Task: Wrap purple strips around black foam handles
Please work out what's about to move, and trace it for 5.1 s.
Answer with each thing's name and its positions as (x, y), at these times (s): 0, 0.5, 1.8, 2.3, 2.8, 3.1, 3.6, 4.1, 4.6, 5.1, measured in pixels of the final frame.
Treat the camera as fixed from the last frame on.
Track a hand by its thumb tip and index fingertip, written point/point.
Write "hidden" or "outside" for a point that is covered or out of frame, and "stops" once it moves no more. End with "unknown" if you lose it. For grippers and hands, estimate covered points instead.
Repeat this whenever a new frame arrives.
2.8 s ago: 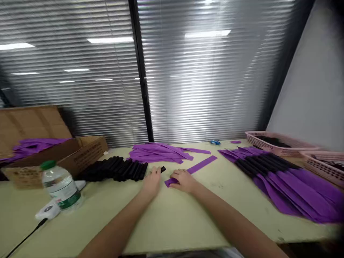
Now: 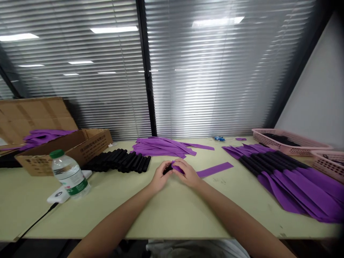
left hand: (173, 170)/(173, 163) (175, 170)/(173, 163) (174, 170)/(175, 167) (174, 169)/(175, 167) (174, 172)/(175, 169) (174, 172)/(176, 170) (173, 173)/(175, 169) (173, 173)/(177, 169) (172, 176)/(175, 170) (174, 176)/(176, 171)
right hand: (175, 170)/(172, 166) (177, 168)/(173, 167) (175, 168)/(174, 171) (175, 168)/(176, 167) (175, 170)/(178, 171) (174, 171)/(178, 172) (174, 170)/(175, 173) (174, 169)/(174, 167) (171, 175)/(172, 169) (171, 177)/(169, 162)

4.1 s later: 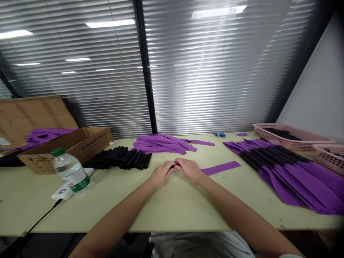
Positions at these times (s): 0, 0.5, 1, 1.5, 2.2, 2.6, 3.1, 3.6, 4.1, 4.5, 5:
purple fabric strip: (207, 171) (207, 168) (206, 171) (208, 169) (207, 168) (207, 166) (206, 167) (208, 171) (212, 170) (214, 171) (211, 172)
left hand: (173, 169)/(177, 164) (173, 172)/(176, 166) (174, 172)/(177, 167) (174, 168)/(174, 164) (174, 172)/(174, 168) (173, 173)/(174, 168) (174, 174)/(174, 170) (175, 177)/(176, 172) (175, 174)/(176, 170) (173, 171)/(175, 167) (173, 171)/(174, 167)
right hand: (175, 165)/(175, 163) (172, 171)/(173, 166) (171, 173)/(170, 159) (175, 170)/(173, 164) (174, 172)/(175, 169) (176, 170)/(176, 168) (175, 172)/(176, 170) (175, 173)/(177, 174) (180, 174)/(177, 172) (180, 170)/(179, 170) (176, 169)/(174, 170)

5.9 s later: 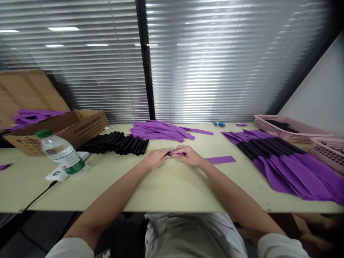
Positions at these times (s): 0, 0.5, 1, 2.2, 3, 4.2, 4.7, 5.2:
purple fabric strip: (211, 161) (205, 162) (203, 162) (202, 163) (208, 162) stops
right hand: (174, 156)/(170, 154) (172, 155)/(168, 154) (170, 154)/(171, 154) (171, 153)/(172, 156) (175, 150)/(173, 150) (175, 150)/(174, 151) (177, 147)/(175, 144) (177, 148)/(177, 148)

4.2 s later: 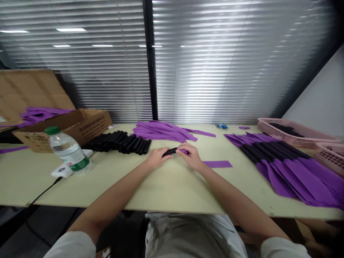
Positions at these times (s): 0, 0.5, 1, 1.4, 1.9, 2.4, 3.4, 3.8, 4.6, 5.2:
purple fabric strip: (208, 164) (210, 163) (210, 164) (208, 164) (208, 164) (213, 164) (211, 163) (211, 163) (217, 163) (217, 164)

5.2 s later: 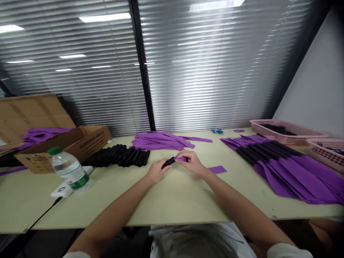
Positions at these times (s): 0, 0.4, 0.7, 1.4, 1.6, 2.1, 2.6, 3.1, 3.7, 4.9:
purple fabric strip: (213, 170) (214, 169) (215, 170) (213, 170) (213, 170) (211, 171) (211, 171) (183, 154) (184, 155) (210, 170)
right hand: (176, 160)/(176, 160) (174, 162)/(175, 163) (179, 154)/(176, 147) (177, 156)/(176, 157) (177, 157)/(176, 159) (177, 158)/(177, 160) (176, 159)/(175, 161) (178, 157)/(178, 152) (178, 157)/(178, 156) (177, 162)/(175, 162)

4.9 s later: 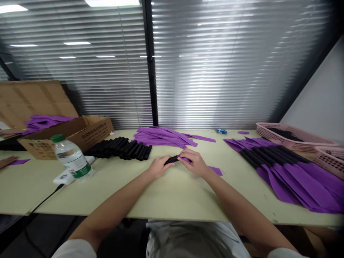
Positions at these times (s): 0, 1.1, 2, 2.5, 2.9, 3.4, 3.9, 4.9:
purple fabric strip: (214, 170) (214, 171) (214, 171) (217, 171) (219, 173) (214, 166) (207, 155) (212, 161)
left hand: (174, 163)/(173, 161) (174, 163)/(172, 161) (172, 160)/(170, 156) (167, 159)/(166, 158) (164, 159)/(165, 155) (163, 160)/(166, 158) (166, 163)/(169, 160) (164, 160)/(165, 150)
right hand: (180, 159)/(178, 158) (179, 160)/(177, 160) (176, 160)/(175, 159) (179, 157)/(179, 156) (180, 157)/(182, 147) (177, 163)/(177, 155) stops

